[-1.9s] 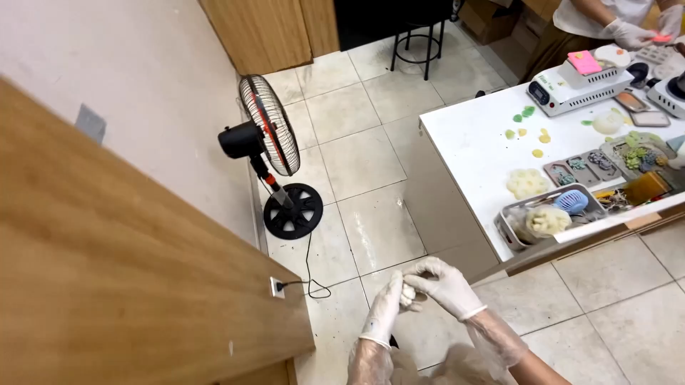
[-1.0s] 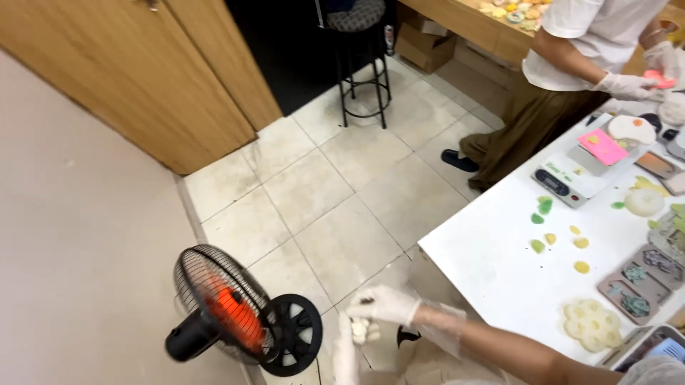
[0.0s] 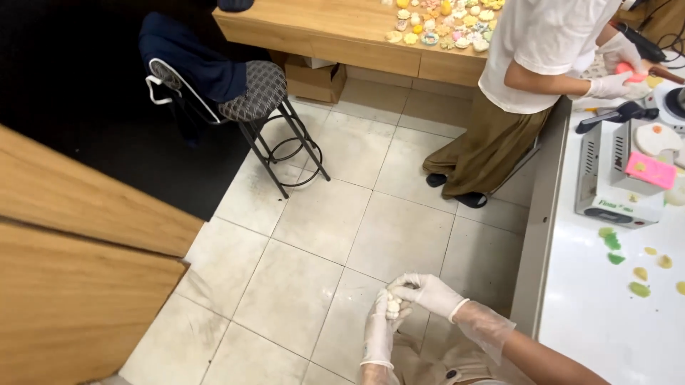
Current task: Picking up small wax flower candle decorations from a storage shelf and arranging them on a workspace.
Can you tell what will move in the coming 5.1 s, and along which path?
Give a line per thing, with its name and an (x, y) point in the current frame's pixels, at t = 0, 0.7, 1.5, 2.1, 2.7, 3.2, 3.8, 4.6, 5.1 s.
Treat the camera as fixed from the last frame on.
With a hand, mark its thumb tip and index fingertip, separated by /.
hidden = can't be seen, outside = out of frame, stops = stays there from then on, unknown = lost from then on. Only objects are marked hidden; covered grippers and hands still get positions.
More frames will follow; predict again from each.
small white wax figurine candle: (393, 308) (355, 223) (388, 86) (389, 9) outside outside stops
left hand: (381, 291)/(396, 287) (348, 219)/(358, 222) (387, 87)/(390, 92) (390, 9)/(391, 17) outside/(399, 5) outside/(398, 1) (373, 2)/(373, 7) (329, 76)/(329, 78) (326, 109)/(324, 111)
right hand: (395, 292)/(391, 292) (352, 200)/(352, 204) (391, 66)/(388, 71) (405, 16)/(405, 21) (417, 25)/(415, 32) (414, 28)/(413, 35) (413, 21)/(412, 26) (418, 3)/(412, 10) (372, 37)/(368, 46)

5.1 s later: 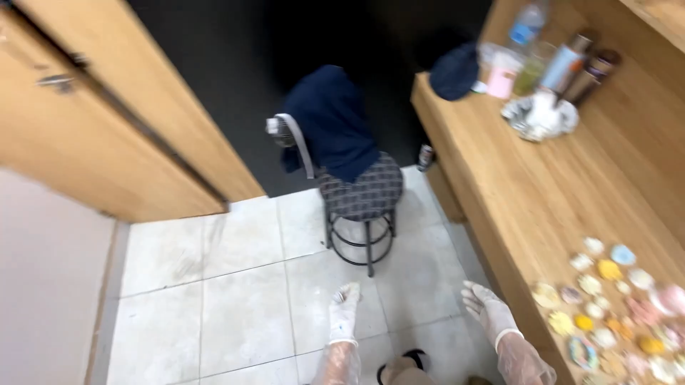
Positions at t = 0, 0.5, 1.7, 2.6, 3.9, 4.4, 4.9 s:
left hand: (357, 288)/(356, 285) outside outside unknown
right hand: (478, 286)/(467, 284) (238, 356)/(238, 358) outside unknown

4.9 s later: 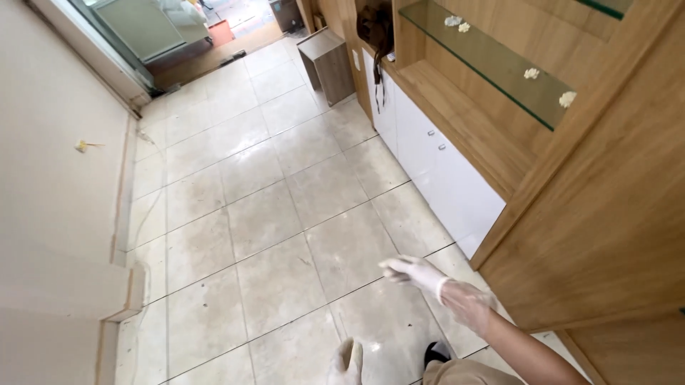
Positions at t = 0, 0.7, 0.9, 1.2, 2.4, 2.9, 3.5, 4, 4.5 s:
blue-white wax daisy candle: (453, 20) (453, 20) (453, 20) (453, 20) (462, 10) (437, 41) (393, 130) (297, 232) (297, 309)
right hand: (392, 263)/(383, 266) (420, 109)/(422, 114) (403, 81)/(406, 83) (424, 48)/(430, 43) (452, 14)/outside (421, 34)/(443, 11) (381, 99)/(402, 97) (297, 206)/(292, 232) (301, 289)/(295, 333)

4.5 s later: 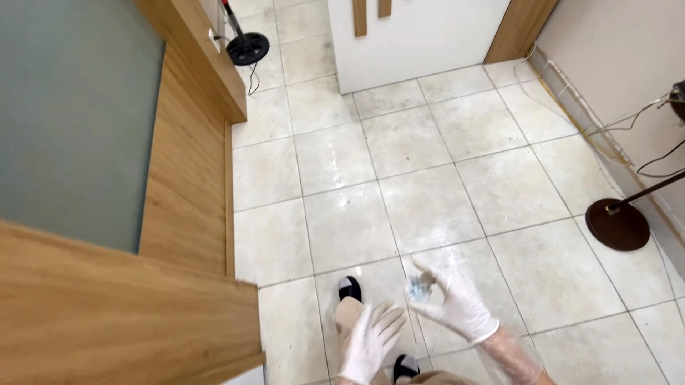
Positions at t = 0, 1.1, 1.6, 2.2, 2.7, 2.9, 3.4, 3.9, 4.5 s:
blue-white wax daisy candle: (418, 289) (257, 117) (193, 59) (227, 13) outside outside outside outside outside
left hand: (367, 306)/(391, 302) (259, 148)/(282, 152) unknown
right hand: (410, 305)/(413, 256) (257, 124)/(251, 102) (200, 70)/(180, 51) (222, 5)/outside outside outside outside outside outside

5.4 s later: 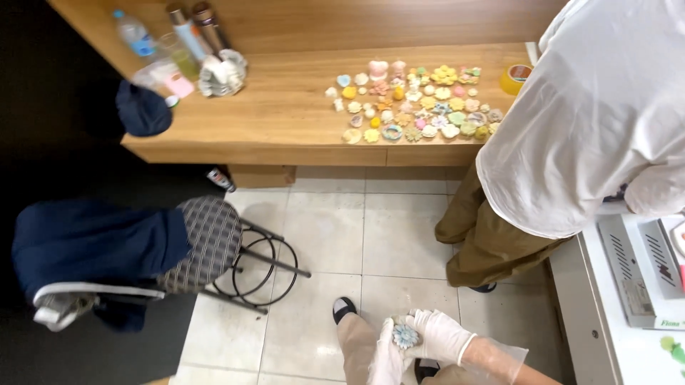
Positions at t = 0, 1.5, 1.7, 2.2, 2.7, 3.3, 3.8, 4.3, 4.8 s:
blue-white wax daisy candle: (405, 336) (337, 114) stops
left hand: (387, 322)/(406, 319) (337, 126)/(339, 127) (340, 125)/(342, 125) (348, 134)/(346, 133) (350, 131)/(353, 133) (342, 129)/(349, 137) (337, 127)/(343, 138) (306, 127)/(316, 134) (301, 157)/(305, 157)
right hand: (406, 356)/(395, 322) (342, 106)/(342, 84) (352, 102)/(358, 85) (354, 99)/(366, 85) (351, 112)/(366, 104) (339, 104)/(351, 96) (339, 109)/(350, 102) (330, 106)/(333, 100) (334, 112)/(328, 109)

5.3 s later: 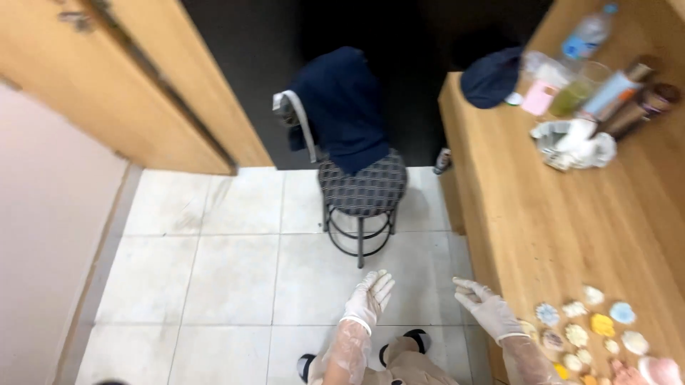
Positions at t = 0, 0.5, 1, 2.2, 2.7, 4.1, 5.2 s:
left hand: (371, 274)/(382, 271) outside outside outside outside unknown
right hand: (458, 296)/(455, 280) (185, 384)/(178, 367) outside outside outside unknown

